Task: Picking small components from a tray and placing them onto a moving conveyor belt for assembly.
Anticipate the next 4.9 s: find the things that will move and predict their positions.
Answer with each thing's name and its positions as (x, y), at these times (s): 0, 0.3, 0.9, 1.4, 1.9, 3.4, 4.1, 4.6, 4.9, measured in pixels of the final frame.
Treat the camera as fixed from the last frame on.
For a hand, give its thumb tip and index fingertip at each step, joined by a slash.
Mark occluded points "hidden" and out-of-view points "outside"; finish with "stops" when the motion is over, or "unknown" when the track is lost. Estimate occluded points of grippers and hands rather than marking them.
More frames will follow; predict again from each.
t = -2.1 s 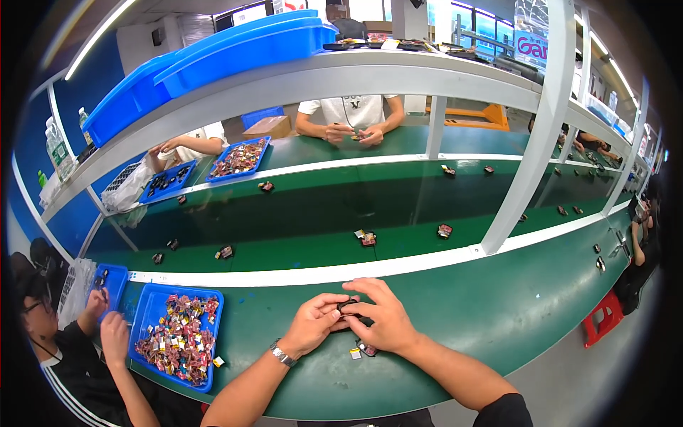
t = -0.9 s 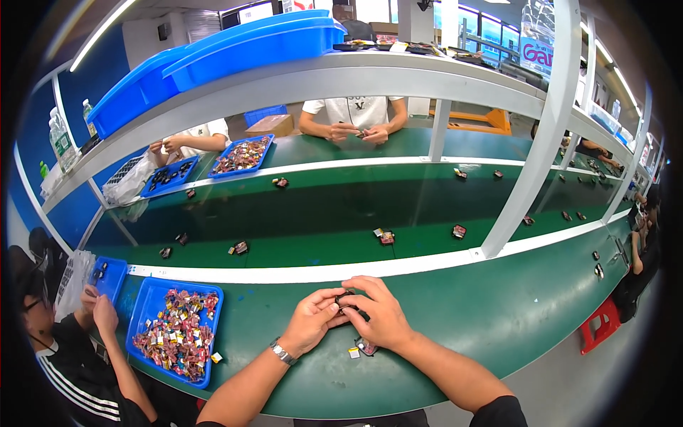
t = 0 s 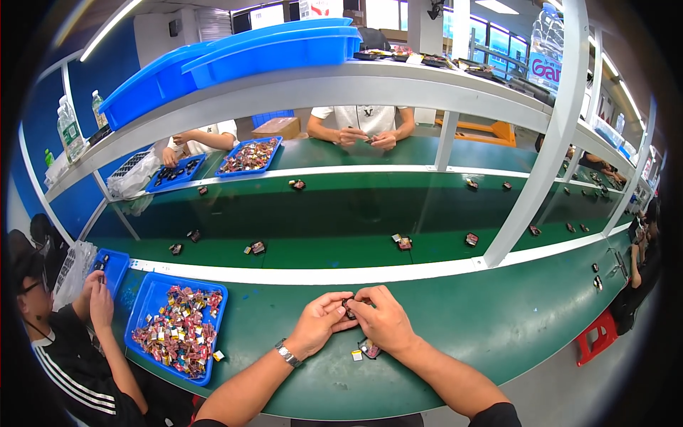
small black module with red circuit board: (350, 309) (351, 311) (348, 303) (379, 240) (425, 242) stops
small black module with red circuit board: (403, 243) (403, 243) (403, 243) (403, 243) (432, 247) (324, 330) (341, 322) (344, 323) (351, 325)
right hand: (356, 312)/(352, 303) (358, 310)/(353, 303) (345, 312)/(343, 299) (371, 248)/(378, 238) (423, 247)/(438, 238) (357, 310)/(354, 299) (362, 317)/(358, 312) stops

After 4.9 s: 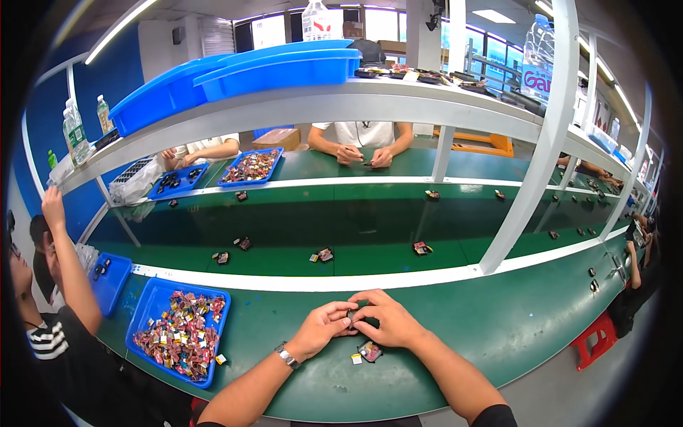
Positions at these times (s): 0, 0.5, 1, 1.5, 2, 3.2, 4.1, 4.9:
small black module with red circuit board: (326, 254) (326, 254) (326, 254) (326, 254) (326, 254) (326, 254) (326, 254) (392, 250)
right hand: (358, 323)/(356, 319) (353, 322)/(350, 317) (351, 322)/(348, 314) (352, 321)/(347, 313) (354, 320)/(350, 314) (353, 317)/(352, 310) (350, 315)/(351, 301) (394, 254)/(405, 238)

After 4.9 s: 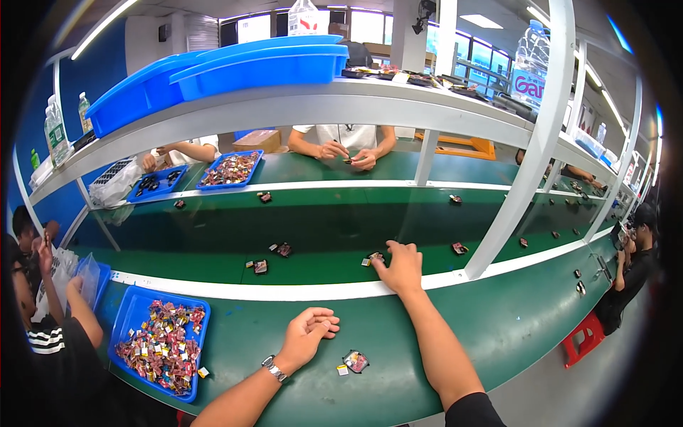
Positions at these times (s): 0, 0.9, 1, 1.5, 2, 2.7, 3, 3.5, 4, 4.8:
small black module with red circuit board: (377, 258) (341, 337) (336, 330) (333, 331) (336, 327) (338, 330) (338, 329) (336, 328) (336, 327) (330, 328)
right hand: (378, 261)/(389, 244) (349, 335)/(337, 309) (345, 329)/(335, 308) (340, 337)/(341, 329) (338, 333)/(337, 328) (337, 336)/(334, 330) (336, 335)/(332, 329) (334, 340)/(328, 330) (334, 337)/(328, 327) (338, 333)/(335, 324)

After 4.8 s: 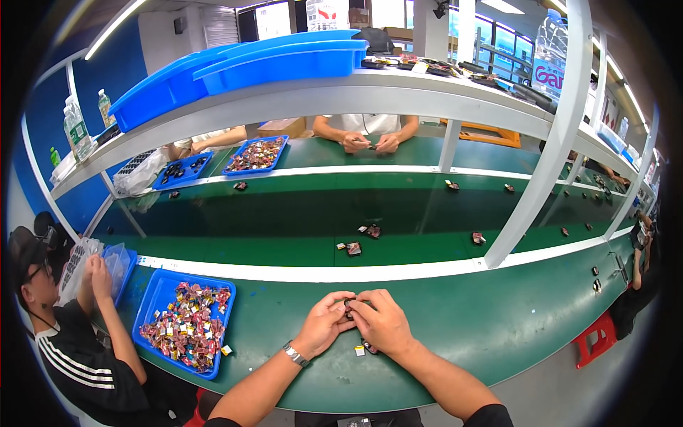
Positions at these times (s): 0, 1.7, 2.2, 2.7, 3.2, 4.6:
small black module with red circuit board: (349, 309) (361, 313) (437, 273) (492, 237) stops
small black module with red circuit board: (374, 231) (374, 231) (374, 231) (408, 225) (352, 303) (285, 317)
left hand: (344, 305)/(351, 295) (345, 300)/(347, 290) (338, 291)/(344, 289) (339, 292)/(345, 291) (345, 298)/(356, 303) (354, 301)/(360, 288)
right hand: (357, 314)/(354, 305) (349, 312)/(349, 295) (416, 244)/(428, 225) (403, 248)/(415, 225) (369, 301)/(367, 265) (364, 316)/(358, 306)

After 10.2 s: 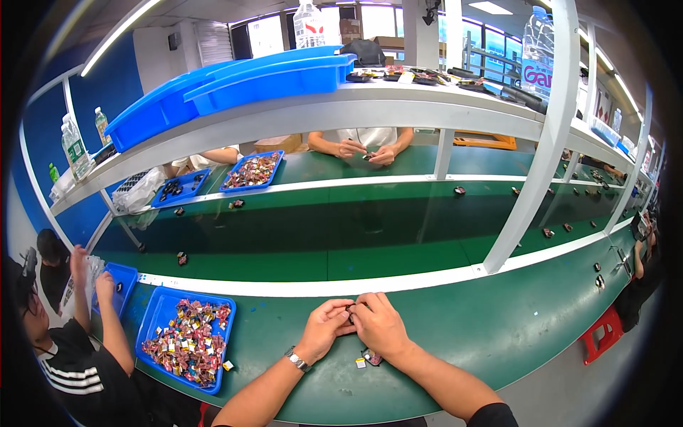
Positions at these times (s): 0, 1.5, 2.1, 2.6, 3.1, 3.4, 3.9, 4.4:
small black module with red circuit board: (353, 315) (404, 256) (415, 261) stops
small black module with red circuit board: hidden (384, 328) (373, 329) (352, 307) (356, 307) (357, 310) stops
left hand: (345, 312)/(351, 303) (346, 312)/(351, 302) (354, 317)/(360, 315) (344, 306)/(348, 290) (352, 310)/(359, 291) (353, 314)/(358, 297) (352, 318)/(361, 301) (348, 314)/(357, 303)
right hand: (356, 315)/(356, 311) (403, 266)/(407, 252) (380, 340)/(374, 317) (365, 316)/(360, 301) (366, 315)/(361, 305) (361, 318)/(358, 312) (361, 323)/(360, 319) (358, 320)/(356, 314)

